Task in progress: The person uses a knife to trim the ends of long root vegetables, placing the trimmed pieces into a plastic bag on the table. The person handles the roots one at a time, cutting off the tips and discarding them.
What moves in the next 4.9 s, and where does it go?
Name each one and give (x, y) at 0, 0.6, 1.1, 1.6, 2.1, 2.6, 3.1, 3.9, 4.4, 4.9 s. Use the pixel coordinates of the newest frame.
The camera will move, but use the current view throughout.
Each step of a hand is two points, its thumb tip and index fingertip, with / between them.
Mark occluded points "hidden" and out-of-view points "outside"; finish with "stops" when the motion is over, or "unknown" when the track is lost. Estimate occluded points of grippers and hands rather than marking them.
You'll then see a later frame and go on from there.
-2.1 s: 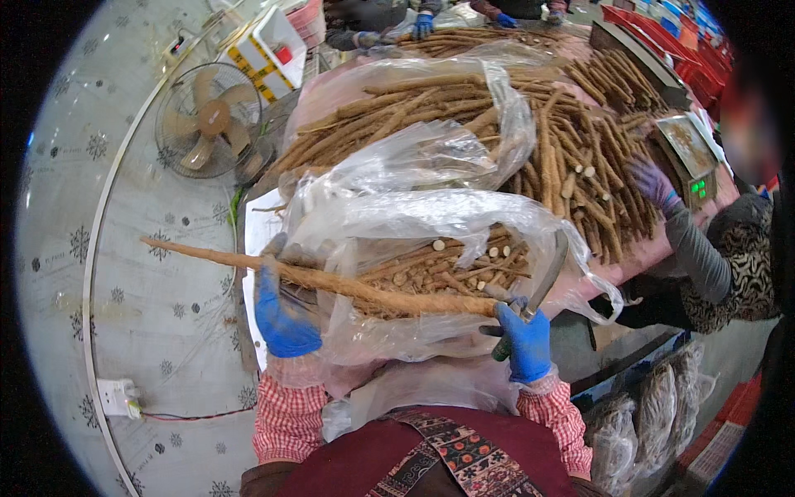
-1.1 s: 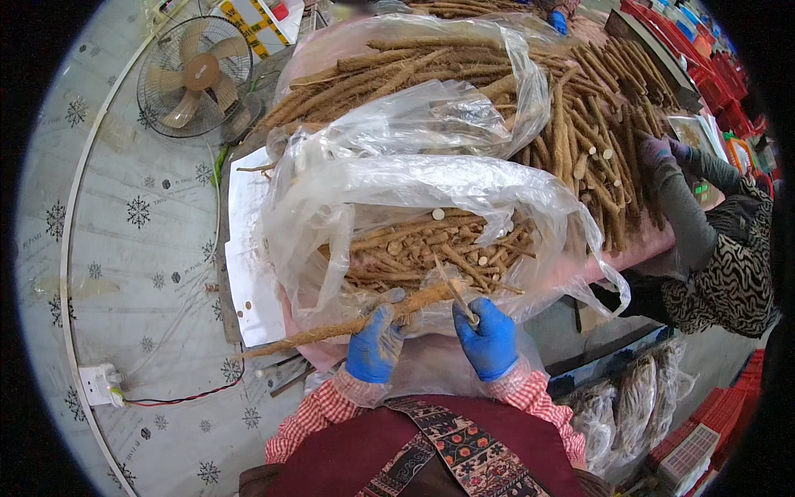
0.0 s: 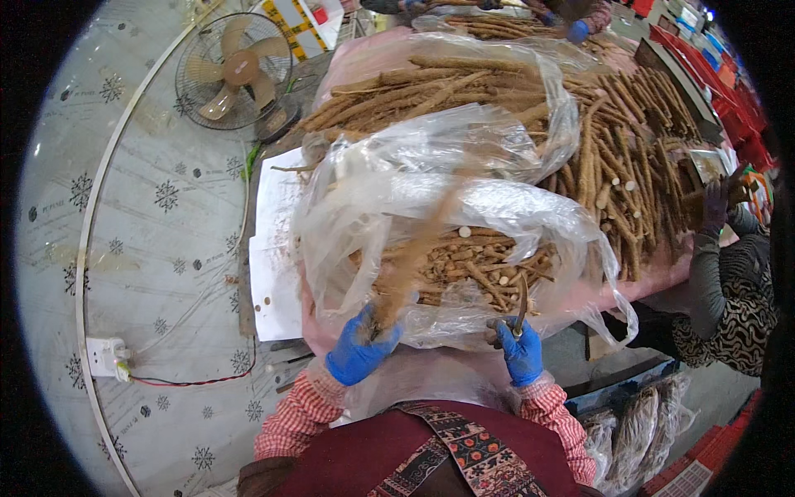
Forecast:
curved knife: (520, 313) (513, 330) (525, 306) (484, 323) (461, 330) (464, 320) (544, 326) (539, 328) (528, 335) (539, 334)
long tapered yam root: (425, 240) (458, 305) (450, 308) (427, 308) (426, 311) (413, 299) (477, 259) (459, 305) (484, 292) (505, 314)
left hand: (399, 332)/(399, 304) (393, 342)/(394, 333) (393, 336)/(393, 320) (420, 310)/(435, 311) (425, 315)/(426, 321) (430, 312)/(426, 298) (490, 261)/(478, 248) (460, 259)/(469, 272) (453, 272)/(474, 282) (450, 263)/(452, 279)
right hand: (497, 327)/(495, 326) (507, 338)/(512, 342) (513, 318)/(518, 322) (470, 338)/(478, 348) (455, 341)/(466, 346) (460, 336)/(470, 342) (508, 335)/(506, 336) (494, 349)/(494, 328) (477, 347)/(499, 334) (487, 344)/(509, 329)

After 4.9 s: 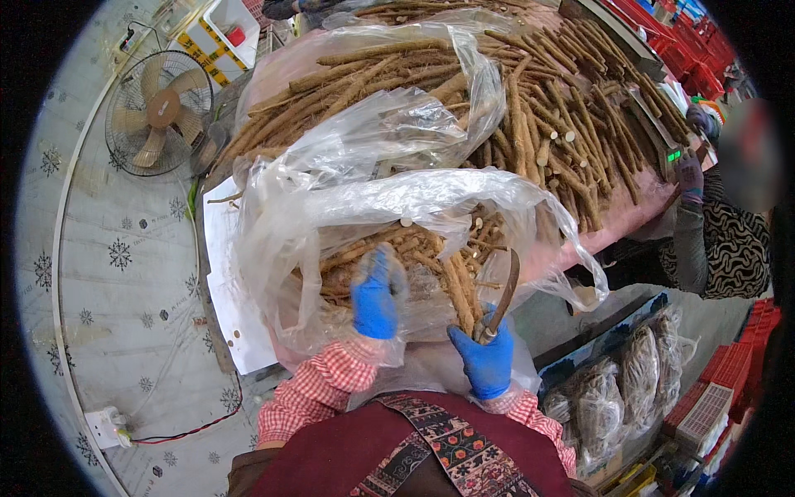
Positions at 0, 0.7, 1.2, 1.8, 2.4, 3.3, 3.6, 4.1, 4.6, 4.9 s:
curved knife: (503, 308) (508, 330) (656, 216) (665, 203) (480, 301) (464, 312) (476, 310) (477, 310) (467, 315) (456, 319)
long tapered yam root: (462, 296) (452, 307) (611, 173) hidden hidden hidden hidden hidden hidden hidden
medium yam root: hidden hidden hidden hidden (414, 264) (393, 306) (393, 290) (406, 290) (398, 294) (404, 290)
left hand: (389, 259)/(395, 274) (433, 292)/(423, 296) (442, 294)/(428, 291) (362, 255)/(362, 245) (409, 283)/(403, 267) (325, 260)/(345, 259) (409, 300)/(415, 299) (389, 309)/(402, 318) (392, 300)/(405, 304) (413, 305)/(417, 302)
right hand: (450, 330)/(471, 310) (465, 367)/(475, 345) (613, 234)/(616, 222) (627, 201)/(614, 189) (473, 314)/(487, 313) (436, 333)/(440, 338) (443, 331)/(448, 326) (451, 333)/(452, 337) (456, 325)/(445, 336) (430, 340)/(433, 340)

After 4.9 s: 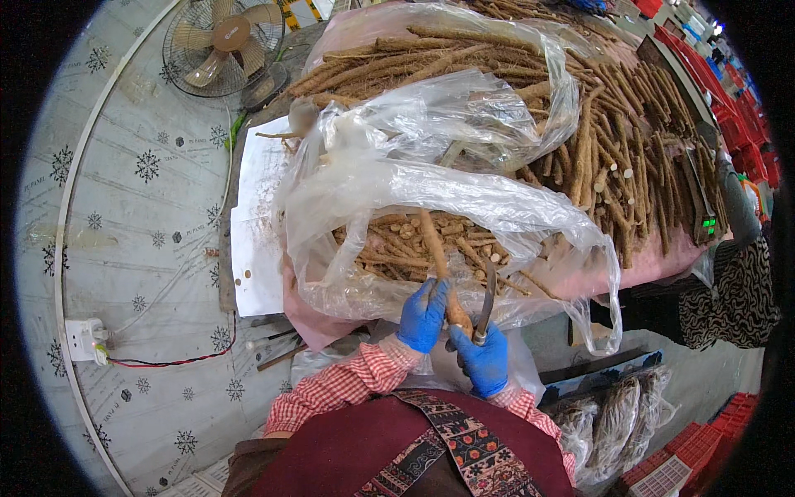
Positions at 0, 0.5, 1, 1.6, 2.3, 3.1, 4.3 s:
curved knife: (486, 313) (489, 307) (490, 301) (537, 321) (477, 313) (490, 318) (606, 292)
medium yam root: (441, 271) (447, 275) (449, 279) (476, 323) (453, 317) (456, 279) hidden
left hand: (446, 289)/(448, 287) (455, 306)/(450, 314) (445, 286)/(448, 287) (475, 333)/(488, 297) (465, 324)/(465, 304) (434, 218)/(460, 224) (406, 235)/(397, 227)
right hand: (455, 327)/(456, 329) (476, 315)/(457, 330) (474, 317)/(459, 334) (485, 343)/(495, 318) (486, 330)/(497, 324) (466, 345)/(464, 339) (595, 331)/(593, 329)

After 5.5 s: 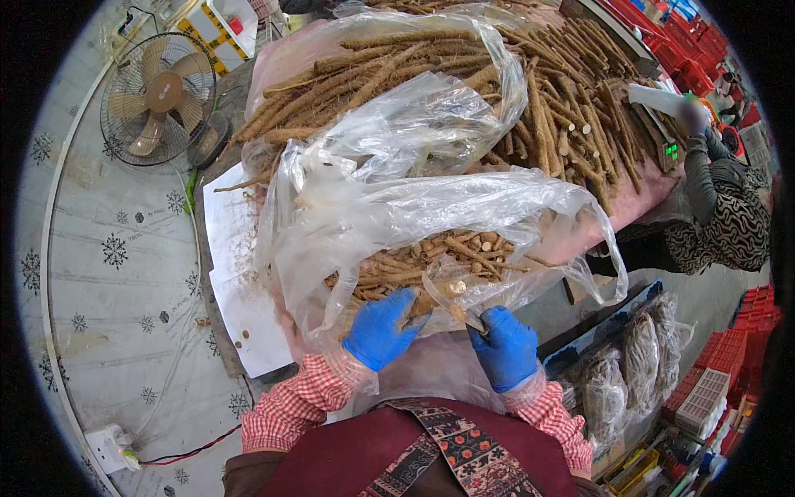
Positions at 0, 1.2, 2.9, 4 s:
curved knife: (455, 309) (468, 296) (487, 268) (593, 149)
short yam piece: (420, 307) (438, 312) (413, 295) (600, 158)
left hand: (425, 317)/(416, 292) (457, 310)/(439, 297) (404, 294)/(412, 286) (487, 299)/(481, 291)
right hand: (471, 329)/(480, 319) (488, 309)/(494, 297) (486, 283)/(493, 283) (606, 175)/(617, 158)

